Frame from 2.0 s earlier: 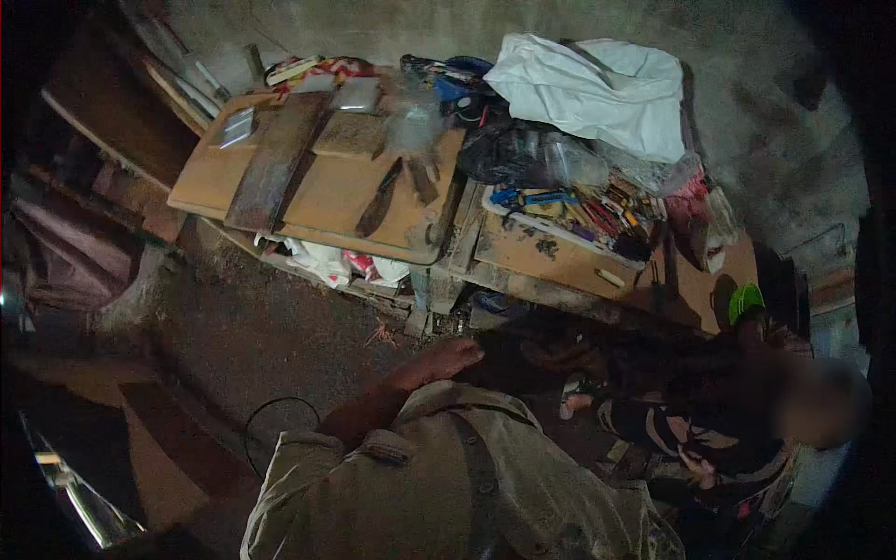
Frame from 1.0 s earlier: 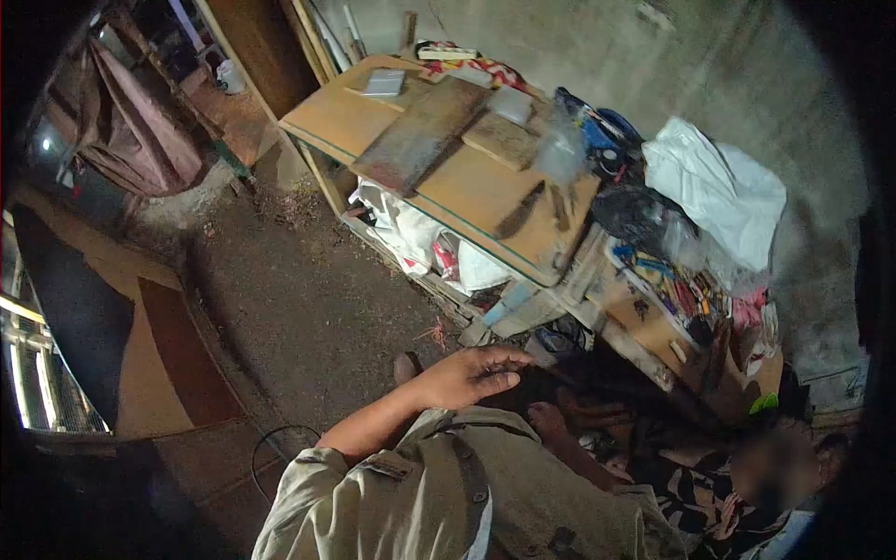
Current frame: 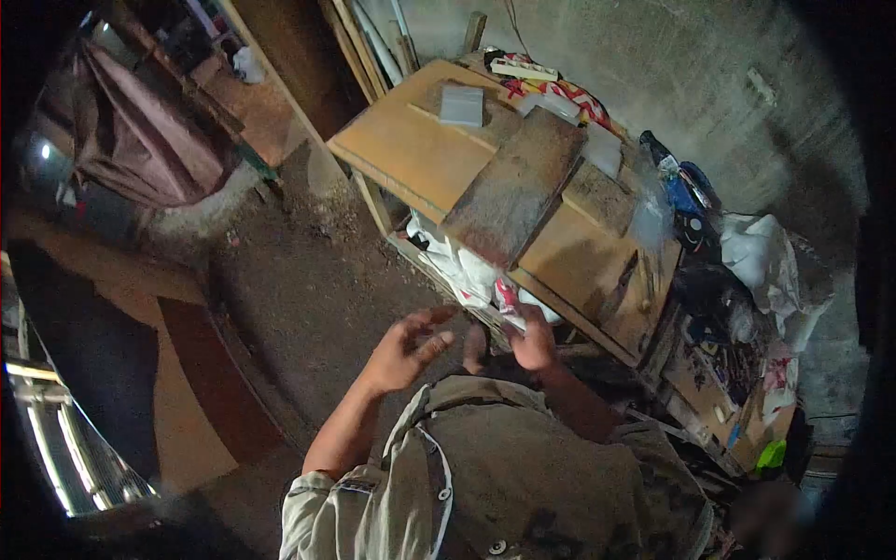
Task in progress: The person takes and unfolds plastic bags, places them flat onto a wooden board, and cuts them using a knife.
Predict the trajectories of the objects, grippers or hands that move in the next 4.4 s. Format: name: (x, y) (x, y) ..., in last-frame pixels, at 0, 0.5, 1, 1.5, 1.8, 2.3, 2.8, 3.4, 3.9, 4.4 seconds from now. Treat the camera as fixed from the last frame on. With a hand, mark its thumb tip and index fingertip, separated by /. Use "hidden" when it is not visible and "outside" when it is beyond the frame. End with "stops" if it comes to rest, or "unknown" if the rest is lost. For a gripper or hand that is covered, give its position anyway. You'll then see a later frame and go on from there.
stack of clear plastic bags: (462, 106) (462, 106) (462, 106) (462, 106) (462, 106) (462, 106) (462, 106) (462, 106) (460, 103) (430, 89)
left hand: (453, 343)/(457, 316) (461, 229)/(449, 204) (451, 216)/(449, 199) (428, 197)/(433, 184) (425, 194)/(433, 181) (449, 201)/(457, 187) (444, 199)/(446, 189) (406, 179)/(412, 171) (390, 165)/(397, 160) (393, 125)/(407, 134)
right hand: (507, 329)/(515, 303) (512, 267)/(533, 245) (519, 246)/(539, 230) (494, 218)/(524, 213) (505, 218)/(521, 216) (625, 228)/(623, 232) (590, 194)/(605, 185) (454, 134)/(459, 111) (453, 125)/(460, 119) (445, 98)/(444, 89)

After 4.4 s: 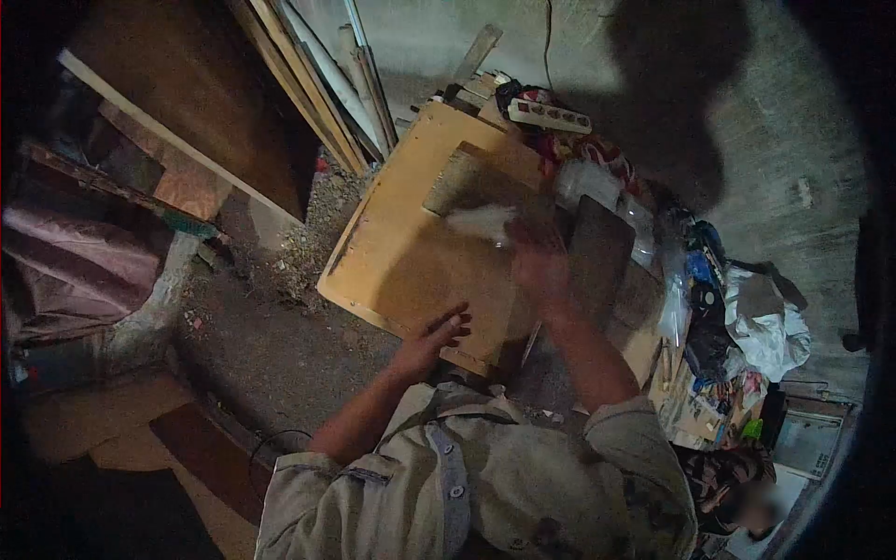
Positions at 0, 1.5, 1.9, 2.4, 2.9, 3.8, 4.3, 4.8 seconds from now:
stack of clear plastic bags: (483, 223) (555, 483) (570, 469) (573, 426) (603, 406) (580, 399) (590, 403) (597, 454)
left hand: (459, 321)/(465, 307) (502, 451)/(537, 446) (524, 441)/(553, 436) (524, 396)/(548, 390) (560, 425)/(559, 407) (565, 387)/(572, 382) (550, 392)/(569, 373) (529, 426)/(572, 410)
right hand: (514, 247)/(509, 228) (598, 517)/(608, 512) (597, 508)/(610, 510) (610, 464)/(616, 452) (627, 416)/(623, 413) (600, 422)/(610, 394) (613, 426)/(610, 401) (635, 486)/(650, 458)

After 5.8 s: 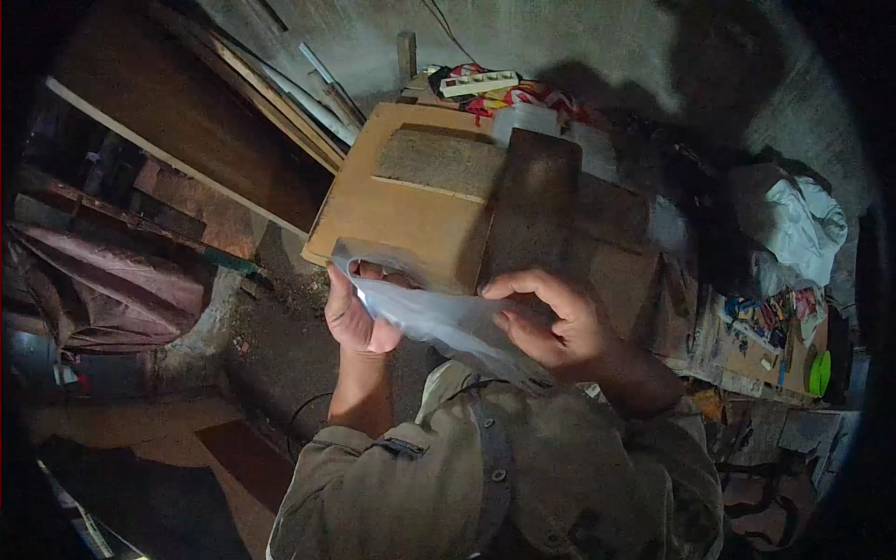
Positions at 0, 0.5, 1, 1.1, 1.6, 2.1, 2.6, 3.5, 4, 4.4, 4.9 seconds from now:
stack of clear plastic bags: (431, 316) (417, 315) (412, 316) (414, 317) (418, 316) (414, 297) (418, 301) (420, 318) (418, 319) (408, 317) (410, 311)
left hand: (321, 271)/(344, 259) (319, 276)/(340, 265) (312, 280)/(333, 271) (316, 280)/(336, 274) (320, 282)/(346, 245) (325, 273)/(359, 246) (336, 285)/(368, 246) (328, 277)/(344, 259) (323, 276)/(338, 262) (310, 279)/(324, 265) (311, 280)/(331, 254)
right hand: (503, 317)/(489, 290) (477, 330)/(465, 308) (480, 336)/(473, 315) (475, 339)/(467, 315) (480, 330)/(476, 301) (491, 327)/(484, 311) (478, 319)/(478, 285) (478, 345)/(486, 310) (473, 364)/(494, 323) (471, 364)/(485, 317) (464, 357)/(479, 327)

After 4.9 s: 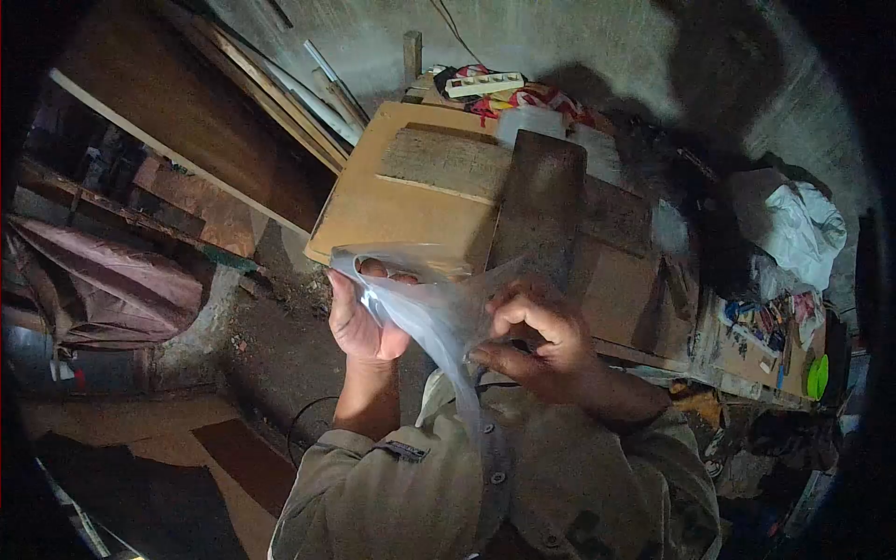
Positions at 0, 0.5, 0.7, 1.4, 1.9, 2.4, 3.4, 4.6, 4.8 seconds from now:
stack of clear plastic bags: (426, 311) (426, 299) (431, 297) (427, 309) (422, 310) (458, 277) (465, 262) (532, 319) (520, 303)
left hand: (322, 278)/(345, 252) (333, 272)/(353, 251) (338, 268)/(359, 244) (320, 269)/(339, 256) (319, 277)/(350, 258) (424, 271)/(428, 250) (378, 248)/(395, 229) (427, 303)/(429, 301) (443, 295)/(441, 285)
right hand: (479, 357)/(495, 327) (485, 332)/(485, 318) (494, 318)/(492, 305) (507, 361)/(508, 347) (517, 349)/(515, 304) (485, 306)/(498, 260) (522, 291)/(521, 282) (650, 322)/(639, 305) (621, 307)/(630, 283)

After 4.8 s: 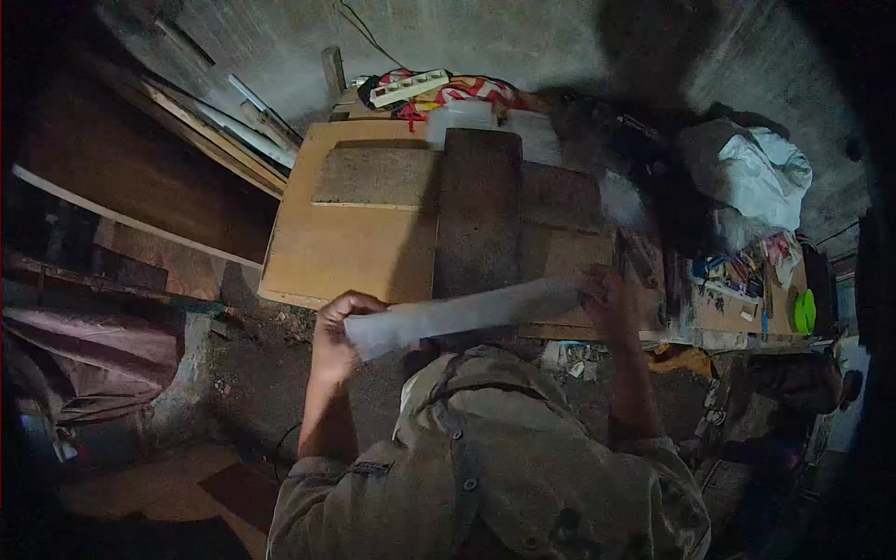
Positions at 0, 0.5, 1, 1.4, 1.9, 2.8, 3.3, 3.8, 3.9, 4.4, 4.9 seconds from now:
stack of clear plastic bags: (465, 314) (440, 291) (476, 248) (471, 288) (428, 270) (405, 274) (411, 301) (415, 276) (396, 286) (386, 252) (389, 236)
left hand: (383, 323)/(379, 312) (396, 271)/(417, 246) (440, 291)/(446, 288) (467, 289)/(462, 284) (385, 233)/(414, 235) (340, 255)/(342, 241) (317, 265)/(318, 260) (347, 247)/(350, 232) (358, 251)/(368, 230) (360, 223)/(370, 218) (371, 230)/(385, 221)
right hand: (575, 296)/(582, 268) (472, 317)/(475, 282) (511, 255)/(501, 255) (497, 271)/(491, 275) (473, 308)/(484, 287) (510, 325)/(512, 318) (556, 348)/(541, 314) (505, 304)/(525, 283) (441, 306)/(470, 261) (418, 231)/(423, 217) (415, 229)/(417, 218)

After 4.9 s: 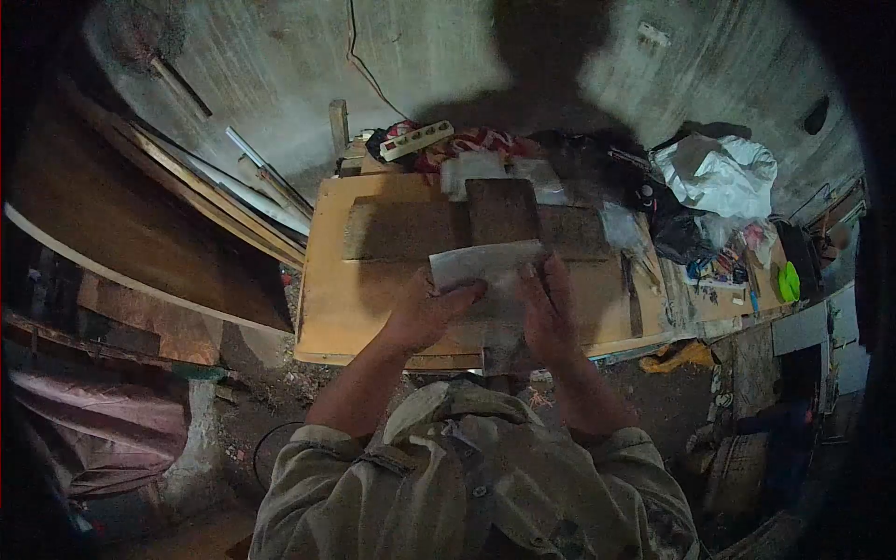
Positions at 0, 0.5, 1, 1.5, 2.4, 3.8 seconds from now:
stack of clear plastic bags: (493, 287) (485, 295) (499, 279) (499, 357) (502, 331) (494, 333)
left hand: (475, 283)/(479, 274) (473, 285)/(479, 280) (502, 333)/(498, 318) (470, 310)/(476, 289) (443, 323)/(456, 308) (490, 341)/(490, 340)
right hand: (523, 278)/(517, 269) (524, 266)/(517, 258) (564, 231)/(554, 208) (582, 359)/(571, 353) (547, 318)/(539, 308) (516, 350)/(524, 322)

